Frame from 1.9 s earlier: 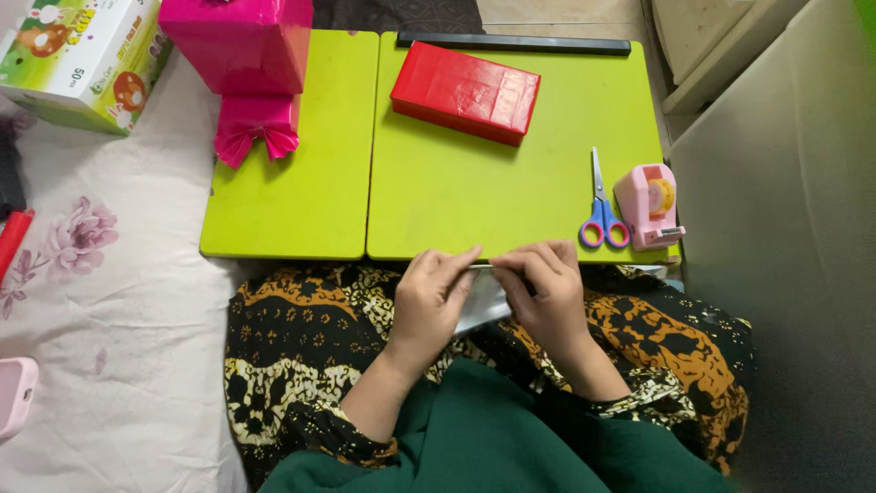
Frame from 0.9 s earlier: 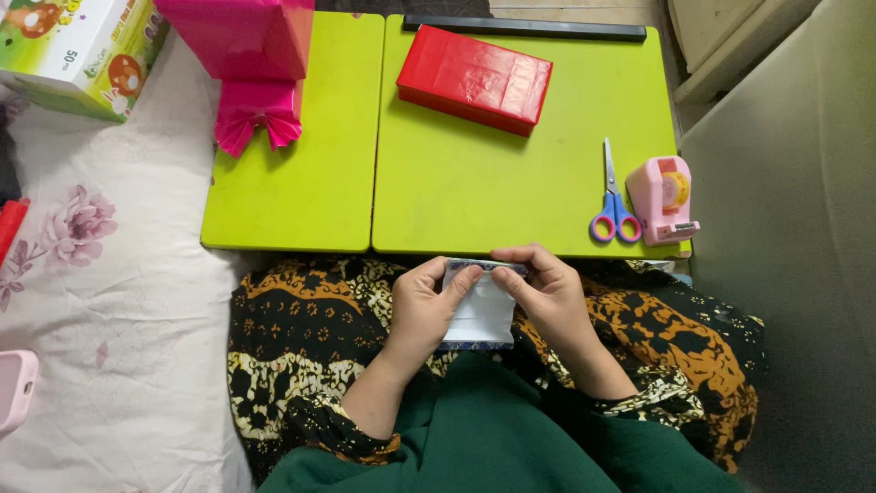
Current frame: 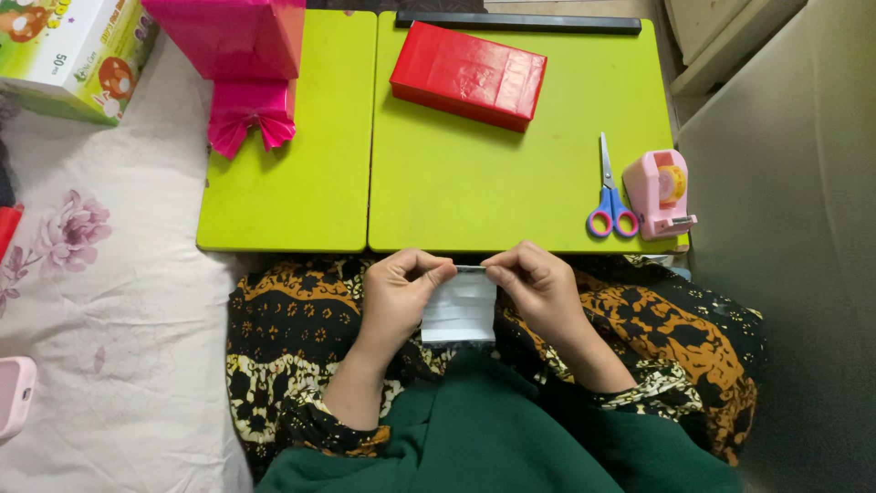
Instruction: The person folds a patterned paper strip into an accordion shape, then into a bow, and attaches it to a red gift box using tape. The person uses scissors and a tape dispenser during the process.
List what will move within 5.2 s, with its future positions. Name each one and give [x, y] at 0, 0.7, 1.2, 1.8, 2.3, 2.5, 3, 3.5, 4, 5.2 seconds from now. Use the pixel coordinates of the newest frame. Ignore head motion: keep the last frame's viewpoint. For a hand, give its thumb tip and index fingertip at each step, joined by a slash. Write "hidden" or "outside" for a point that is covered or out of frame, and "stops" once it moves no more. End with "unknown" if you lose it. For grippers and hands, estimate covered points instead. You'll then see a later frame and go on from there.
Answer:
patterned paper strip: [458, 304] [483, 171] [466, 191] [467, 191] [470, 196] [470, 196] [466, 194] [466, 189] [467, 198] [495, 286]
left hand: [452, 268]/[450, 268] [452, 224]/[462, 202] [441, 235]/[454, 219] [448, 219]/[442, 221] [452, 220]/[439, 227] [453, 219]/[440, 226] [451, 220]/[435, 224] [465, 238]/[462, 208] [456, 263]/[448, 227] [484, 291]/[488, 281]
right hand: [490, 270]/[489, 267] [513, 209]/[521, 205] [486, 235]/[475, 221] [492, 224]/[500, 222] [489, 222]/[503, 225] [489, 223]/[502, 227] [486, 217]/[501, 205] [480, 247]/[474, 222] [469, 256]/[477, 225] [500, 281]/[507, 273]

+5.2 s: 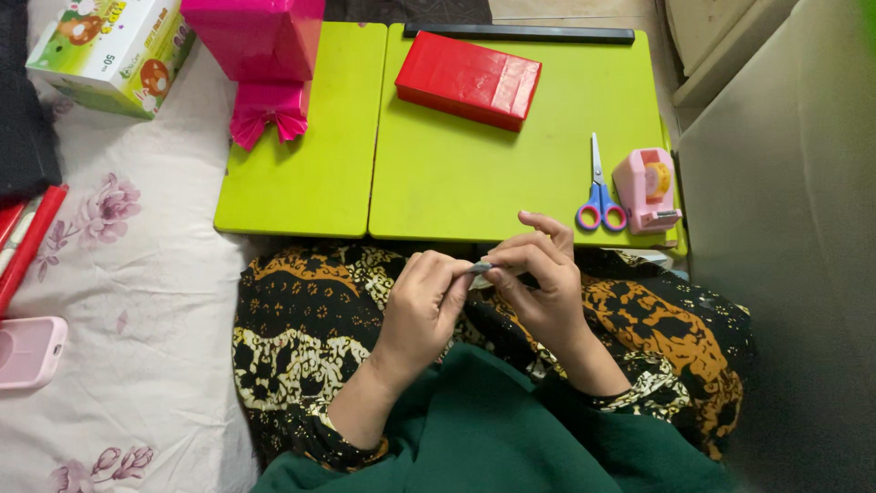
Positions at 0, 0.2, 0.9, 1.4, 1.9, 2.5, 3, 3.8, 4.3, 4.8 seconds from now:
patterned paper strip: [479, 271] [479, 273] [475, 285] [460, 291] [459, 294] [460, 295] [464, 280] [461, 227] [476, 294] [478, 292]
left hand: [468, 275]/[472, 266] [469, 278]/[471, 270] [462, 276]/[461, 269] [461, 276]/[462, 278] [455, 277]/[454, 271] [461, 282]/[456, 279] [428, 259]/[420, 236] [443, 258]/[446, 257] [442, 273]/[448, 262] [452, 274]/[449, 243]
right hand: [484, 268]/[490, 260] [481, 277]/[494, 268] [503, 261]/[501, 258] [479, 275]/[479, 263] [476, 281]/[477, 271] [471, 288]/[473, 283] [483, 262]/[481, 260] [484, 261]/[478, 255] [492, 274]/[483, 267] [500, 276]/[487, 267]

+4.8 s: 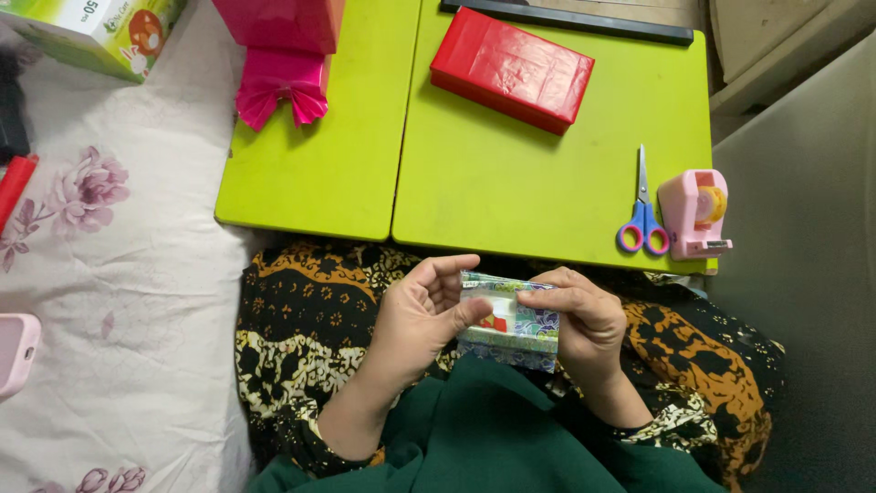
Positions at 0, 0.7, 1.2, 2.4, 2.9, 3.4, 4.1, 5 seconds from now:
patterned paper strip: [509, 322] [496, 318] [499, 316] [499, 319] [498, 306] [494, 313] [485, 304] [460, 290]
left hand: [483, 302]/[478, 262] [472, 286]/[478, 285] [498, 304]/[494, 300] [489, 301]/[490, 298] [498, 299]/[486, 297] [472, 284]/[488, 290] [470, 280]/[470, 293] [469, 274]/[471, 264]
right hand: [533, 305]/[523, 297] [539, 297]/[513, 283] [511, 301]/[509, 304] [511, 295]/[500, 294] [506, 299]/[508, 295] [508, 292]/[509, 291] [530, 277]/[518, 277] [494, 293]/[495, 280]

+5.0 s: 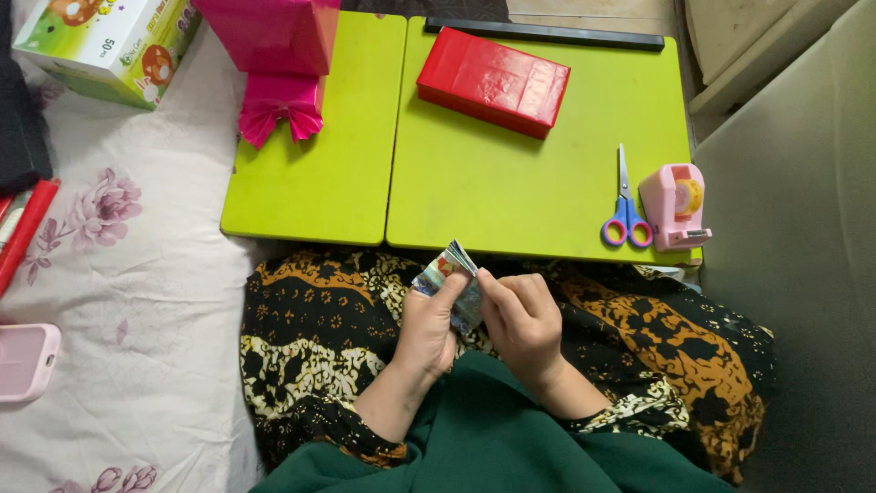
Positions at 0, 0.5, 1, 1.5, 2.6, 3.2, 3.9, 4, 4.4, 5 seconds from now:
patterned paper strip: [453, 285] [447, 285] [442, 279] [450, 280] [450, 282] [453, 280] [460, 279] [460, 279] [456, 284] [454, 306]
right hand: [485, 285]/[483, 271] [485, 298]/[475, 272] [483, 298]/[484, 272] [485, 302]/[482, 301] [485, 294]/[477, 298] [480, 295]/[485, 277] [491, 296]/[482, 278] [491, 297]/[480, 281] [488, 294]/[477, 287] [472, 309]/[469, 309]

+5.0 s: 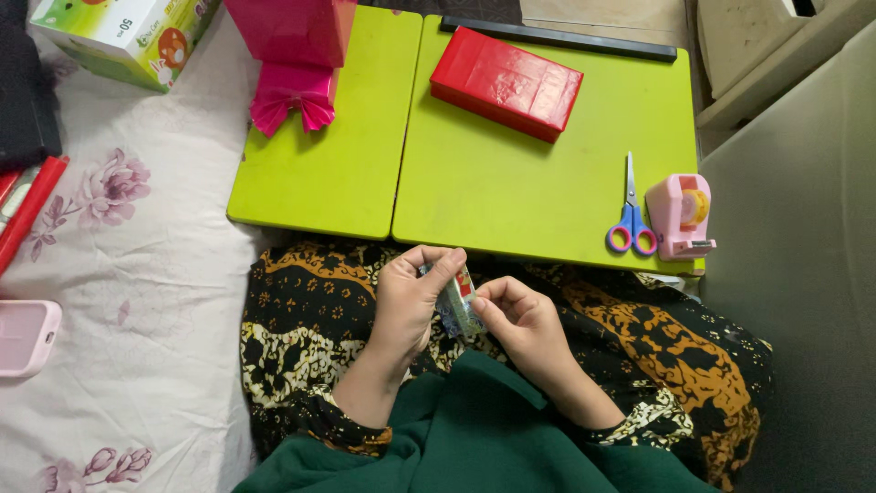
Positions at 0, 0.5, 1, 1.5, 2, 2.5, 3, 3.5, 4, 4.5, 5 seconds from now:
patterned paper strip: [458, 299] [461, 279] [469, 281] [469, 270] [461, 281] [456, 287] [461, 281] [477, 269] [477, 275] [477, 279] [475, 283]
left hand: [457, 254]/[458, 258] [465, 274]/[459, 247] [475, 276]/[478, 267] [473, 277]/[481, 272] [464, 268]/[472, 267] [468, 272]/[467, 271] [466, 276]/[466, 279] [477, 276]/[483, 270] [478, 273]/[475, 268] [482, 274]/[482, 275] [436, 248]/[438, 242]
right hand: [476, 303]/[473, 303] [487, 298]/[482, 293] [494, 286]/[495, 280] [487, 292]/[484, 270] [483, 296]/[474, 296] [472, 304]/[471, 312] [474, 299]/[473, 302] [487, 287]/[495, 267] [492, 290]/[486, 275] [489, 290]/[481, 281] [489, 292]/[484, 287]

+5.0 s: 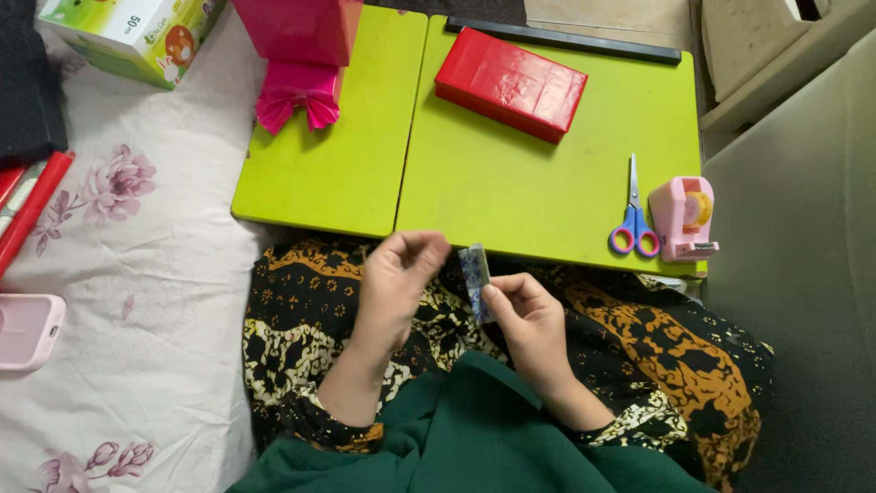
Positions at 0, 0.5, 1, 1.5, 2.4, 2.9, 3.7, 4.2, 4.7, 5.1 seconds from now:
patterned paper strip: [476, 283] [481, 267] [479, 265] [481, 272] [486, 252] [475, 256] [463, 247] [465, 248] [472, 259] [469, 264]
left hand: [439, 247]/[441, 241] [483, 278]/[480, 271] [478, 278]/[484, 275] [482, 272]/[484, 275] [456, 249]/[450, 250] [478, 270]/[468, 240] [463, 259]/[467, 251] [463, 259]/[473, 249] [469, 268]/[472, 252] [475, 278]/[470, 257]
right hand: [490, 292]/[485, 287] [492, 285]/[491, 277] [487, 287]/[488, 276] [479, 292]/[471, 298] [517, 257]/[511, 256] [510, 259]/[501, 252] [484, 275]/[486, 267] [473, 285]/[474, 262] [484, 278]/[481, 262] [491, 275]/[492, 264]

